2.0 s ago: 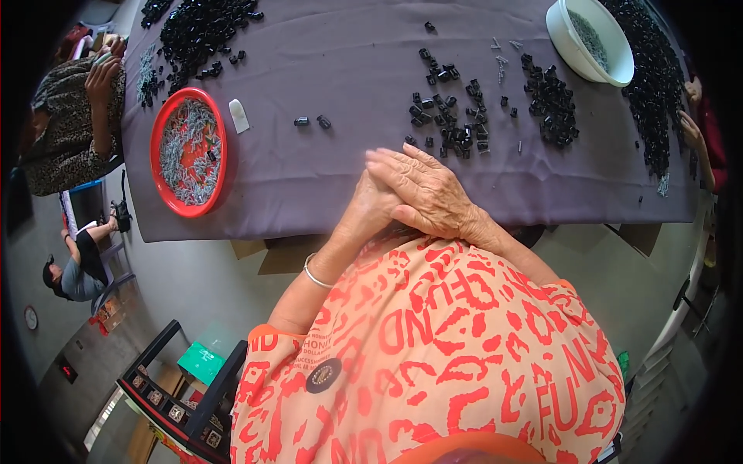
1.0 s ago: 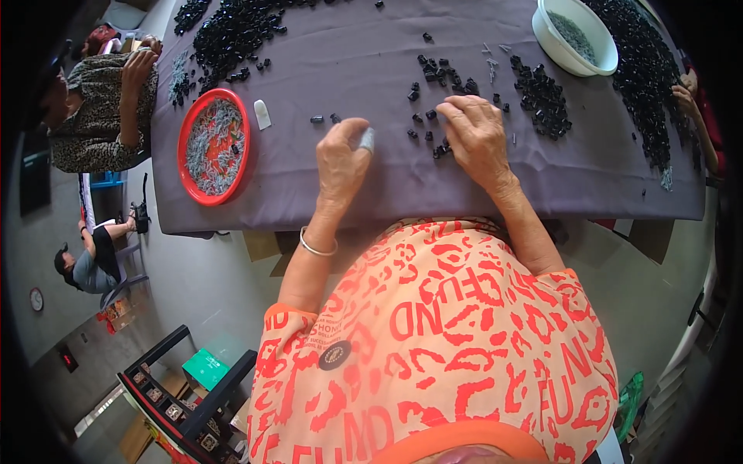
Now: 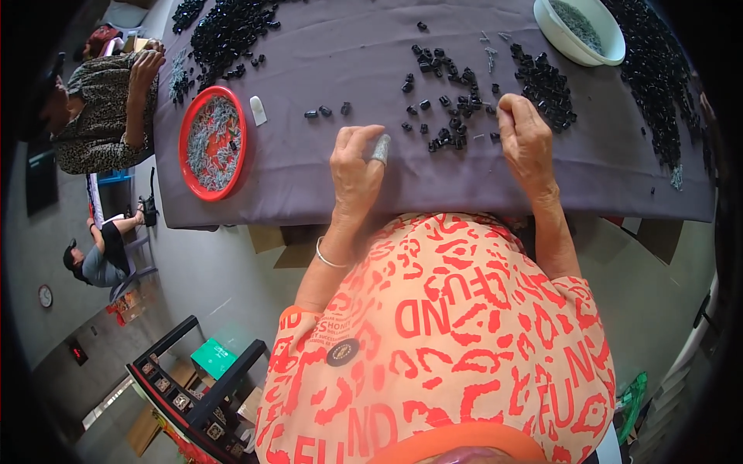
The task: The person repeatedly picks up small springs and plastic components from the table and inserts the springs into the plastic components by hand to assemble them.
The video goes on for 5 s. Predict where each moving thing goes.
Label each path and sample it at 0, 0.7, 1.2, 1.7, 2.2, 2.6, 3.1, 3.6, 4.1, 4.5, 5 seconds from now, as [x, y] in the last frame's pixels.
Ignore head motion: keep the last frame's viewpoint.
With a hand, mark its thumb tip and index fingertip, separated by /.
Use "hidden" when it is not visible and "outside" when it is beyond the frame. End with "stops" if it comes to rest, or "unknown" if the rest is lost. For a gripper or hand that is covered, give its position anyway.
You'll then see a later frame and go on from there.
black plastic cap: [425, 104] [419, 102] [404, 125] [396, 118] [389, 112] [389, 112] [389, 112] [389, 112] [399, 107] [416, 124] [429, 148]
small black plastic component: [411, 110] [411, 110] [411, 110] [412, 111] [425, 133] [429, 156] [413, 168] [396, 165] [362, 163] [363, 165] [395, 167]
small metal spring: hidden [464, 137] [459, 141] [454, 140] [449, 139] [439, 154] [430, 164] [422, 162] [404, 155] [402, 157] [422, 160]
left hand: [380, 144]/[378, 129] [421, 108]/[420, 99] [402, 137]/[399, 128] [405, 117]/[407, 99] [421, 135]/[423, 128] [425, 158]/[426, 148] [419, 168]/[421, 160] [412, 168]/[416, 159] [384, 162]/[388, 154] [385, 164]/[389, 156] [406, 167]/[408, 159]
right hand: [501, 108]/[501, 104] [472, 141]/[471, 136] [469, 143]/[467, 136] [471, 146]/[469, 139] [457, 144]/[458, 136] [446, 155]/[445, 146] [438, 166]/[437, 157] [430, 164]/[426, 158] [408, 110]/[402, 100] [422, 128]/[416, 113] [441, 162]/[433, 148]

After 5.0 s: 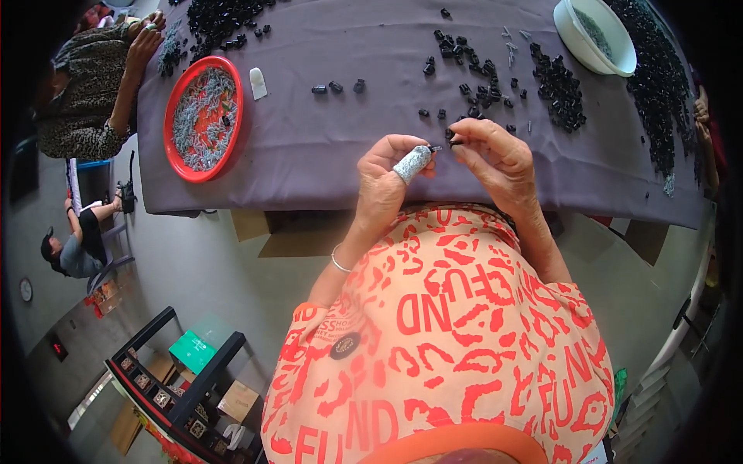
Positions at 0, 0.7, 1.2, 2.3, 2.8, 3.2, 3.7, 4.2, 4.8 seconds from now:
black plastic cap: [450, 135] [449, 151] [445, 150] [440, 149] hidden hidden hidden hidden hidden
left hand: [422, 153]/[424, 145] [434, 157]/[434, 147] [432, 158]/[431, 147] [412, 145]/[411, 133] [433, 153]/[432, 152] [417, 153]/[424, 155] [399, 176]/[400, 166] [434, 171]/[436, 164] [288, 120]/[284, 109]
right hand: [458, 151]/[452, 136] [458, 155]/[455, 145] [454, 159]/[452, 146] [447, 152]/[445, 130] [445, 160]/[438, 137] [412, 180]/[405, 143] [388, 185]/[382, 144] [443, 175]/[450, 153] [505, 135]/[506, 125]

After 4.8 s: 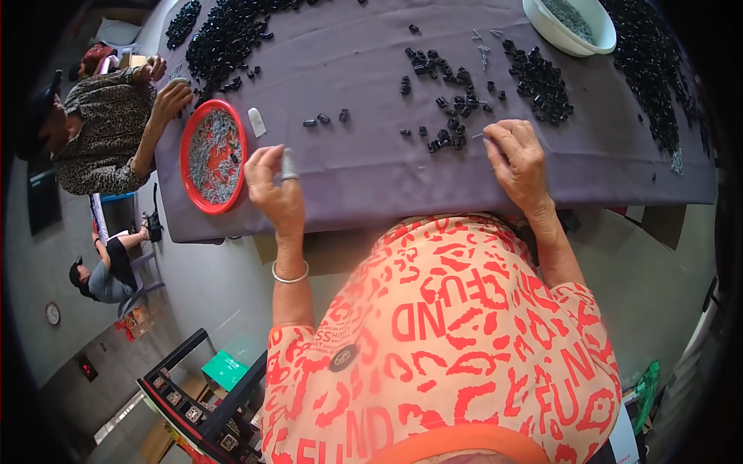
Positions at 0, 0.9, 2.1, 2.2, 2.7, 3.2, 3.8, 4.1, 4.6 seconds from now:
small black plastic component: [405, 132] [405, 132] [405, 132] [411, 130] [423, 133] [432, 156] [429, 173] [428, 175] [416, 173]
small metal spring: [477, 136] hidden [486, 140] [486, 140] [486, 140] [437, 157] [434, 173] [433, 173] [427, 169]
left hand: [285, 156]/[280, 147] [253, 158]/[239, 149] [401, 140]/[402, 124] [405, 140]/[406, 123] [409, 136]/[409, 131] [421, 162]/[423, 152] [421, 176]/[421, 169] [424, 179]/[425, 172] [409, 175]/[413, 169]
right hand: [492, 140]/[490, 130] [489, 129]/[488, 122] [495, 144]/[495, 140] [495, 145]/[494, 141] [495, 142]/[496, 137] [447, 158]/[445, 153] [441, 176]/[439, 169] [439, 175]/[438, 170] [454, 135]/[453, 122]

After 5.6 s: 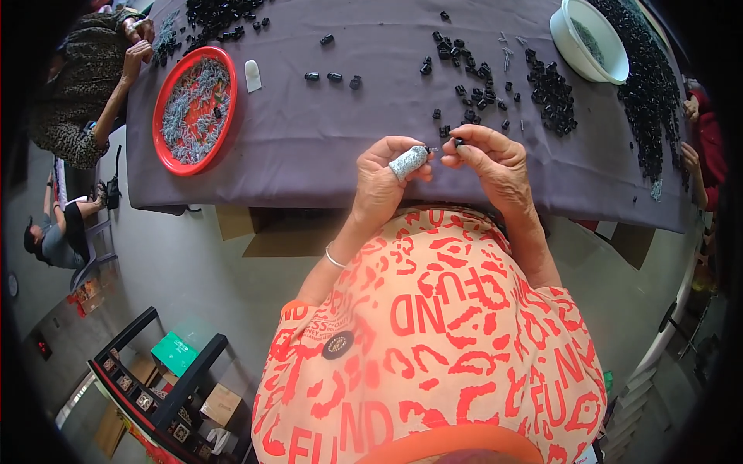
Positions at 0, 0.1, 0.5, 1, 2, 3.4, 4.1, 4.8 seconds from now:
black plastic cap: [457, 143] [458, 144] [465, 146] [457, 155] [443, 156] hidden hidden hidden
left hand: [414, 151]/[418, 143] [414, 151]/[418, 143] [418, 153]/[420, 147] [433, 163]/[429, 153] [429, 167]/[426, 155] [430, 156]/[435, 152] [435, 155]/[432, 155] [422, 160]/[426, 158]
right hand: [462, 148]/[453, 130] [462, 149]/[453, 135] [464, 152]/[461, 141] [456, 163]/[454, 149] [452, 161]/[446, 151] [447, 158]/[441, 146] [446, 159]/[444, 148] [432, 164]/[432, 137]

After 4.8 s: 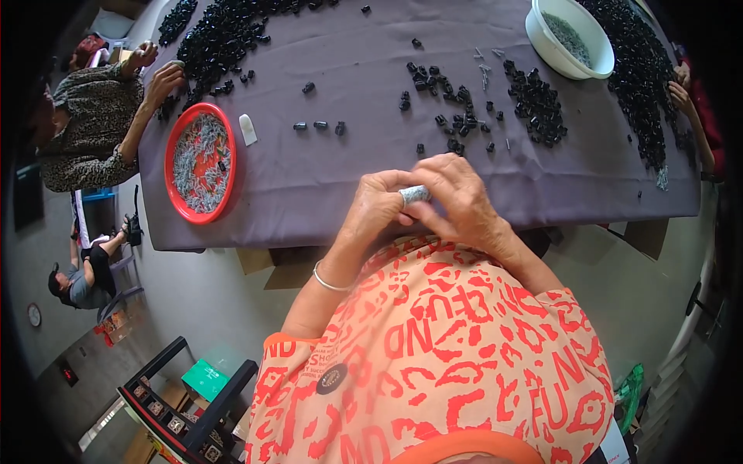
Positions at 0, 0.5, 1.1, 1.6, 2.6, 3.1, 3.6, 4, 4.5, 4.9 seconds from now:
small black plastic component: [420, 148] [420, 148] [420, 148] [420, 148] [420, 148] [420, 148] [423, 152] [421, 140] [429, 169] [428, 184]
small metal spring: hidden hidden hidden hidden hidden [478, 156] [465, 158] [455, 159] [430, 170] [433, 181]
left hand: [414, 192]/[419, 187] [412, 205]/[413, 187] [413, 202]/[412, 181] [347, 142]/[346, 128] [402, 150]/[402, 139] [389, 156]/[386, 144] [424, 160]/[422, 149] [412, 146]/[411, 141] [416, 181]/[418, 170] [418, 191]/[420, 181]
right hand: [421, 197]/[416, 173] [383, 220]/[372, 181] [382, 215]/[370, 176] [470, 123]/[468, 111] [498, 111]/[499, 108] [486, 159]/[484, 152] [466, 162]/[464, 155] [465, 161]/[465, 154] [441, 171]/[439, 163] [440, 185]/[439, 177]

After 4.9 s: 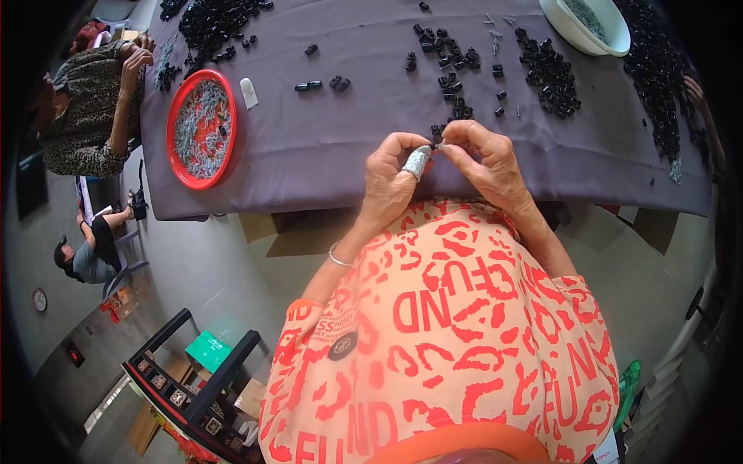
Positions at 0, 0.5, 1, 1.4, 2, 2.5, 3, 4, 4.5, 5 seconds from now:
black plastic cap: hidden hidden hidden hidden [442, 76] [459, 113] [460, 131] [450, 152] [446, 150] [436, 149]
right hand: [447, 149]/[446, 141] [444, 149]/[445, 145] [475, 92]/[469, 81] [464, 94]/[460, 84] [447, 80]/[438, 69] [465, 117]/[455, 105] [467, 128]/[459, 119] [457, 161]/[452, 147] [452, 158]/[448, 146] [443, 154]/[439, 144]

